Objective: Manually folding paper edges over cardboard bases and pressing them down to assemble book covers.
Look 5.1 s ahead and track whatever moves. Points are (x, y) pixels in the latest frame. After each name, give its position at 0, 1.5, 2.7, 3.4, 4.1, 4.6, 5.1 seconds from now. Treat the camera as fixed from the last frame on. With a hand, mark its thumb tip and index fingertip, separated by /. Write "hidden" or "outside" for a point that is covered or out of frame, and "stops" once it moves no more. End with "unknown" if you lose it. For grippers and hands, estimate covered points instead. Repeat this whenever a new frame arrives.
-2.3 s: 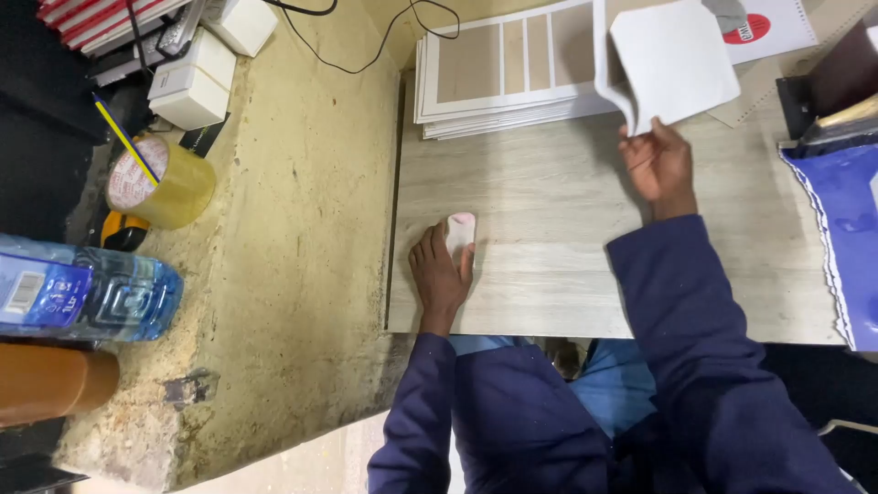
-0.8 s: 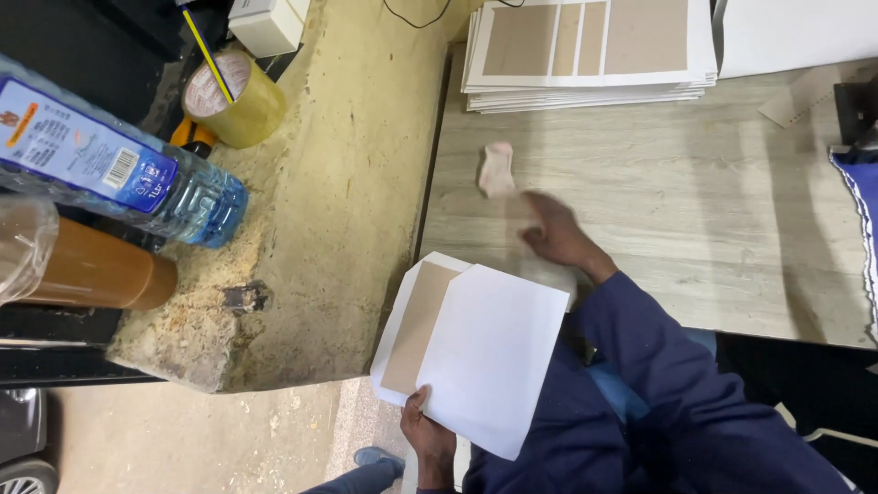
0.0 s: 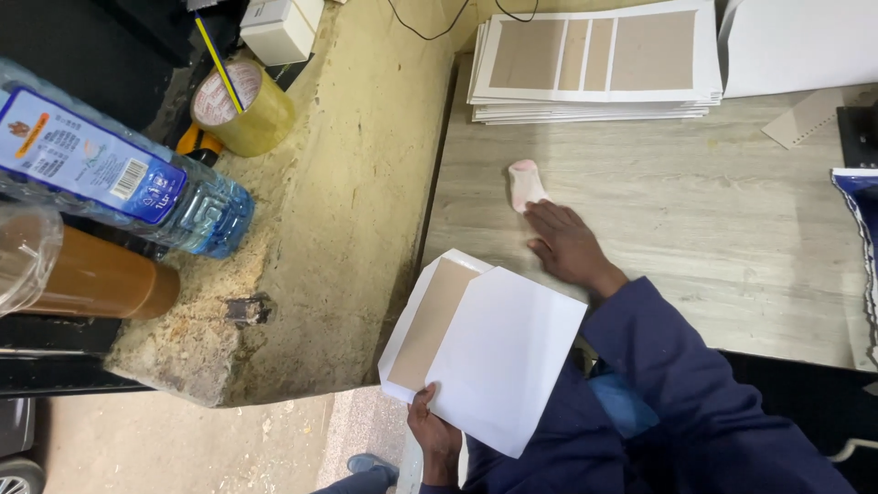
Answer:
white paper book cover with cardboard panels: (480, 350) (541, 296) (585, 263) (574, 259) (577, 257) stops
small white and pink sock: (525, 185) (618, 148) stops
left hand: (434, 386)/(427, 381) (437, 337)/(438, 317) (484, 217)/(481, 195) (485, 214)/(479, 197) (568, 203)/(568, 198) (567, 219)/(568, 218) (571, 225)/(580, 207)
right hand: (530, 242)/(525, 212) (664, 262)/(645, 271) (683, 213)/(687, 207) (608, 228)/(634, 192) (572, 226)/(593, 193) (571, 233)/(584, 221) (581, 219)/(585, 221)

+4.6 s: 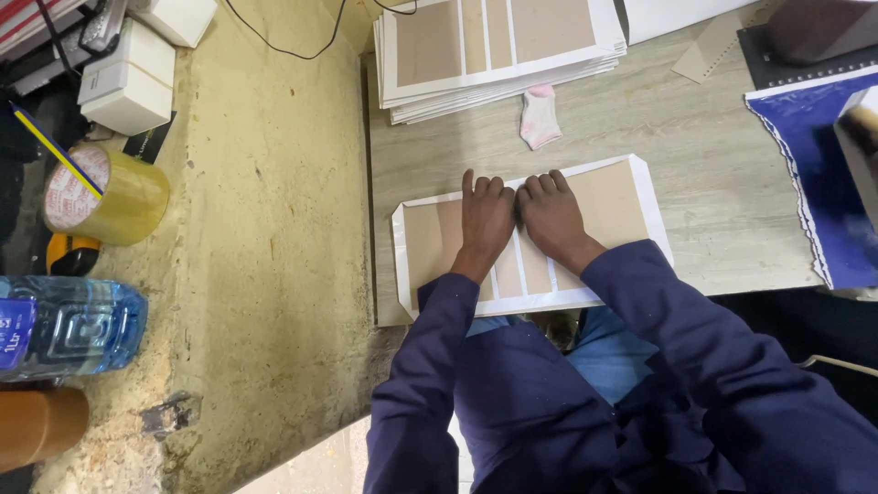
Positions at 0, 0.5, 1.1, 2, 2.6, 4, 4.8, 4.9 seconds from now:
small white and pink sock: (539, 117) (539, 117) (539, 117) (539, 117) (539, 117) (539, 117) (529, 124) (532, 155)
left hand: (507, 201)/(508, 200) (512, 206)/(517, 185) (501, 203)/(503, 173) (481, 200)/(475, 187) (467, 204)/(451, 177) (446, 213)/(429, 181) (449, 214)/(449, 204) (448, 214)/(448, 205)
right hand: (516, 212)/(526, 197) (521, 198)/(526, 197) (522, 208)/(520, 200) (514, 202)/(537, 190) (515, 201)/(542, 188) (550, 189)/(589, 166) (524, 155)/(519, 151) (523, 179)/(522, 173)

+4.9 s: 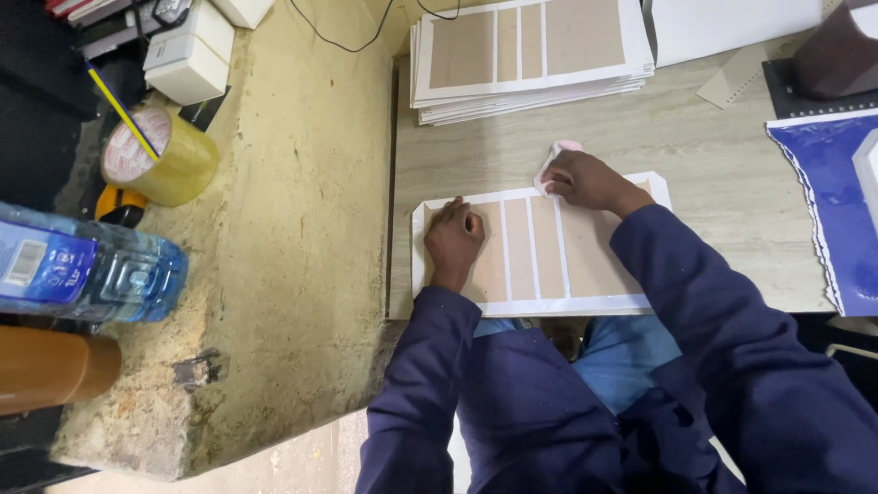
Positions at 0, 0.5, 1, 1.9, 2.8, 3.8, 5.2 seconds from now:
white paper book cover with cardboard panels: (540, 247) (544, 252) (544, 250) (542, 251) (547, 249) (569, 290) (540, 225)
small white and pink sock: (554, 165) (611, 168) (640, 171) (475, 177) (496, 143) stops
left hand: (468, 215)/(468, 206) (469, 213)/(466, 200) (469, 215)/(463, 198) (473, 215)/(471, 212) (511, 345)/(503, 337) (538, 351)/(492, 298) (444, 199)/(442, 190)
right hand: (545, 186)/(543, 181) (604, 190)/(608, 183) (657, 174)/(645, 181) (470, 187)/(474, 187) (513, 183)/(525, 154) (526, 257)/(532, 250) (545, 200)/(561, 162)

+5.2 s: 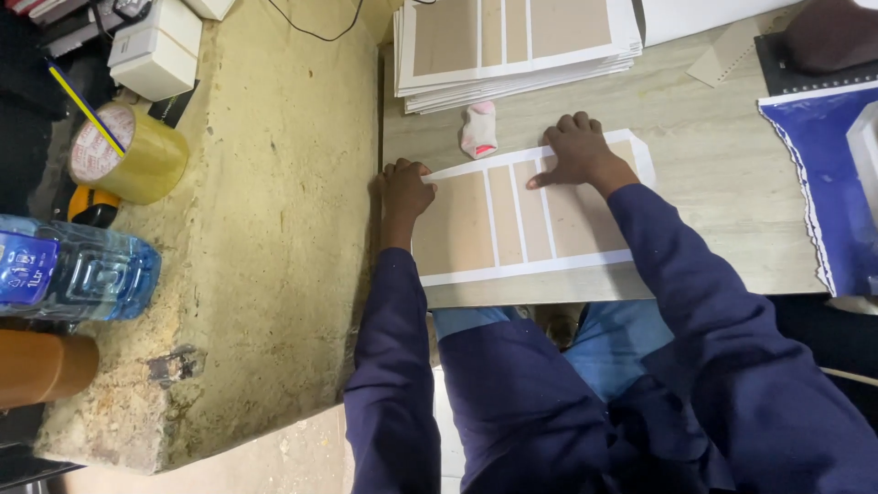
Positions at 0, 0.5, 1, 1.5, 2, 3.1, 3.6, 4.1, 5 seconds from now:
left hand: (430, 186)/(428, 177) (492, 168)/(491, 161) (503, 188)/(501, 185) (519, 186)/(524, 171) (522, 183)/(527, 180) (474, 190)/(468, 179) (480, 191)/(487, 169) (483, 199)/(491, 195) (458, 195)/(453, 188)
right hand: (530, 184)/(546, 144) (522, 183)/(523, 153) (524, 187)/(532, 180) (531, 181)/(534, 177) (535, 176)/(538, 165) (525, 185)/(554, 179) (531, 177)/(556, 156) (545, 178)/(559, 146) (545, 176)/(582, 167)

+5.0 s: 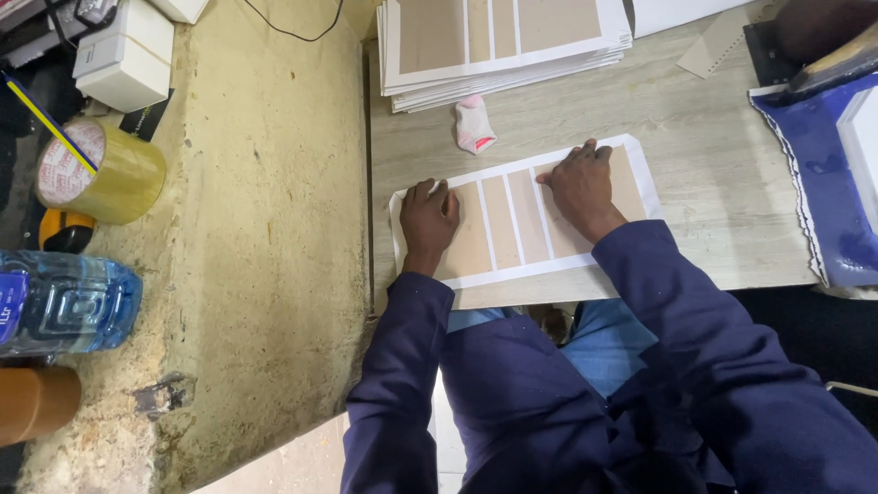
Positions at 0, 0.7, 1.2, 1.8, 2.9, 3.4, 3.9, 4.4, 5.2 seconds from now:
white paper book cover with cardboard panels: (523, 215) (521, 216) (520, 215) (518, 218) (524, 213) (516, 216) (511, 303) (521, 262) (526, 259)
small white and pink sock: (473, 123) (486, 149) (604, 132) (476, 155) (419, 165) (493, 100) (507, 89) stops
left hand: (451, 193)/(445, 186) (440, 189)/(441, 195) (435, 193)/(430, 178) (435, 196)/(434, 182) (444, 203)/(441, 203) (473, 262)/(469, 283) (439, 304)/(424, 306) (469, 204)/(452, 179) (449, 158)/(453, 157)
right hand: (539, 172)/(576, 161) (471, 184)/(478, 186) (613, 141)/(617, 136) (452, 184)/(459, 174) (414, 177)/(424, 176) (499, 123)/(494, 103) (555, 276)/(562, 244) (566, 159)/(553, 166) (558, 127)/(556, 121)

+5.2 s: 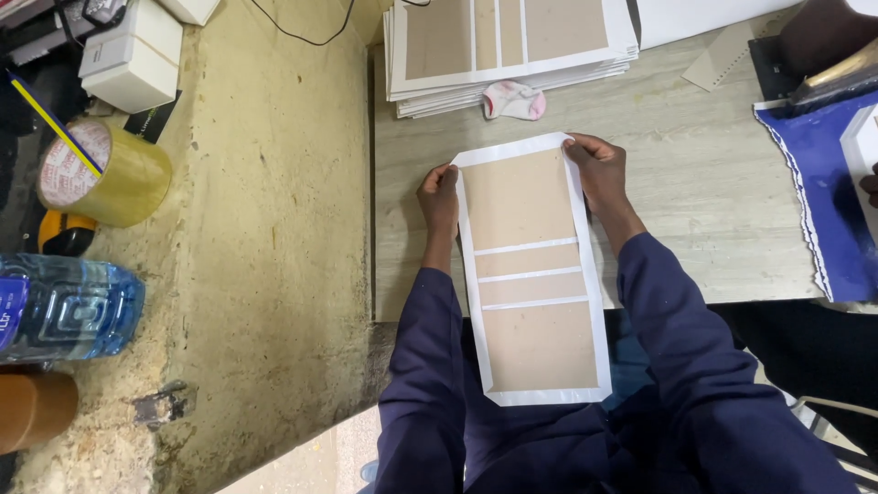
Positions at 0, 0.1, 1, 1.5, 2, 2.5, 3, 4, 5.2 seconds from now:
white paper book cover with cardboard panels: (530, 272) (534, 272) (537, 280) (538, 284) stops
left hand: (453, 169)/(457, 167) (450, 173)/(455, 173) (448, 179)/(452, 182) (441, 185)/(447, 184) (446, 185)/(450, 195) (459, 192)/(462, 188) (466, 189)/(464, 189) (492, 213)/(490, 192) (486, 209)/(494, 187)
right hand: (564, 141)/(561, 135) (563, 143)/(566, 140) (568, 145)/(568, 162) (572, 149)/(572, 164) (566, 152)/(569, 167) (571, 164)/(564, 170) (529, 194)/(540, 166) (493, 201)/(496, 179) (521, 199)/(546, 188)

